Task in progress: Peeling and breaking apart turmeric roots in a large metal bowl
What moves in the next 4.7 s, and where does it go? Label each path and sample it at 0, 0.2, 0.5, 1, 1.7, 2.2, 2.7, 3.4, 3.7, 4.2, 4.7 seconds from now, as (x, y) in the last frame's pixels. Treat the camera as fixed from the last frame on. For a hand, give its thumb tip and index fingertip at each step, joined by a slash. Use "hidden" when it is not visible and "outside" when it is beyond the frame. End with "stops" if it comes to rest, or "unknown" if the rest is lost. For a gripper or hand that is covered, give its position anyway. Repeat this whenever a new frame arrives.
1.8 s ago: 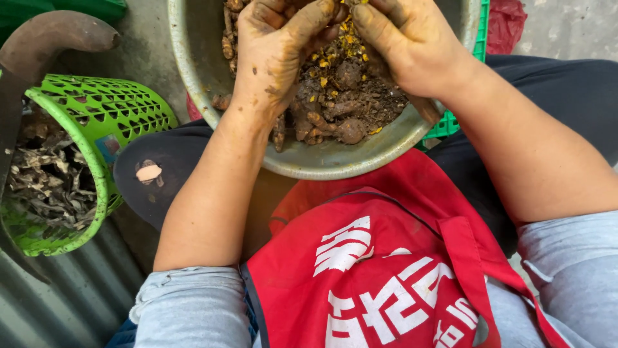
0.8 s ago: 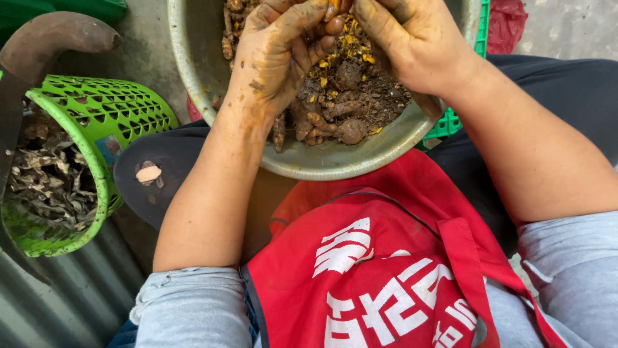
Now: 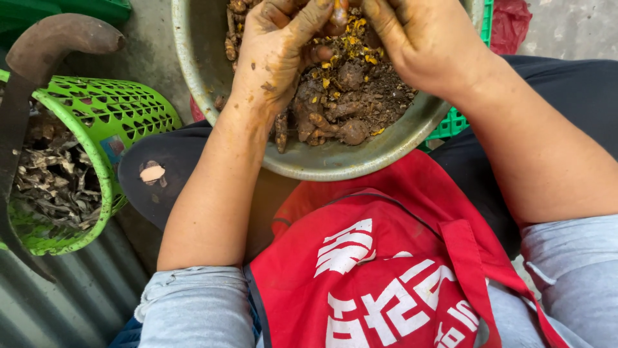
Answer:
small wooden-handled knife: (374, 49) (367, 43) (355, 32) (358, 39) (364, 43) (366, 51) (354, 17) (358, 26) (360, 30) (367, 26) (366, 22)
knobby turmeric root: (336, 19) (334, 23) (342, 34) (341, 38) (343, 31) (337, 36) (324, 32) (339, 40) (339, 41) (343, 33) (342, 32)
left hand: outside/(337, 4) (326, 2)/(330, 8) (334, 15)/(342, 7) (337, 17)/(345, 13) (333, 5)/(346, 7) (336, 6)/(333, 26) outside/(325, 20) (337, 10)/(343, 16) (337, 10)/(343, 14) (338, 15)/(349, 14) (335, 11)/(337, 17)

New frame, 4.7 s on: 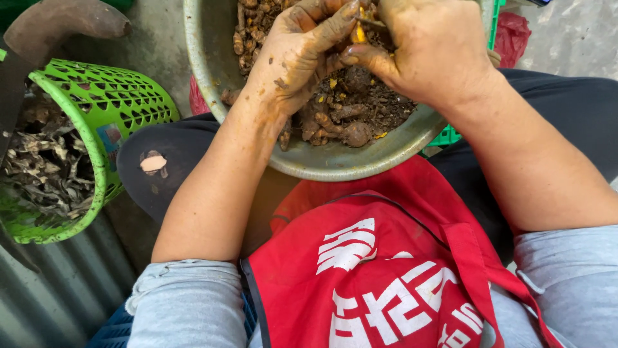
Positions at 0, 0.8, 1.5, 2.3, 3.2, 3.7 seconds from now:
left hand: (353, 11)/(354, 17) (358, 17)/(369, 4) (354, 7)/(350, 20) (360, 7)/(350, 27) (357, 10)/(352, 15) (360, 16)/(350, 21)
right hand: (346, 52)/(395, 27) (340, 66)/(389, 24) (336, 63)/(389, 36) (344, 57)/(387, 33) (353, 48)/(402, 34) (351, 52)/(396, 22)

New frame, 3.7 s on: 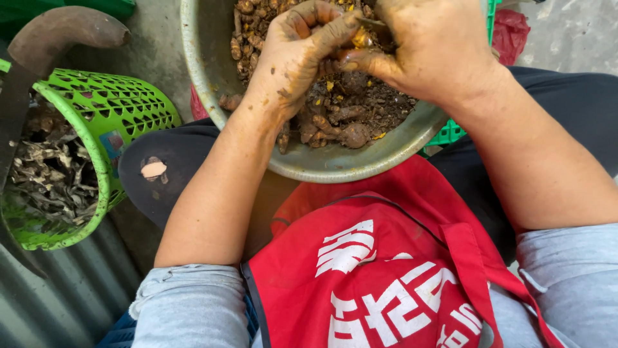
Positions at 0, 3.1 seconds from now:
left hand: (352, 19)/(343, 24) outside
right hand: (346, 54)/(390, 23) (385, 25)/(380, 19)

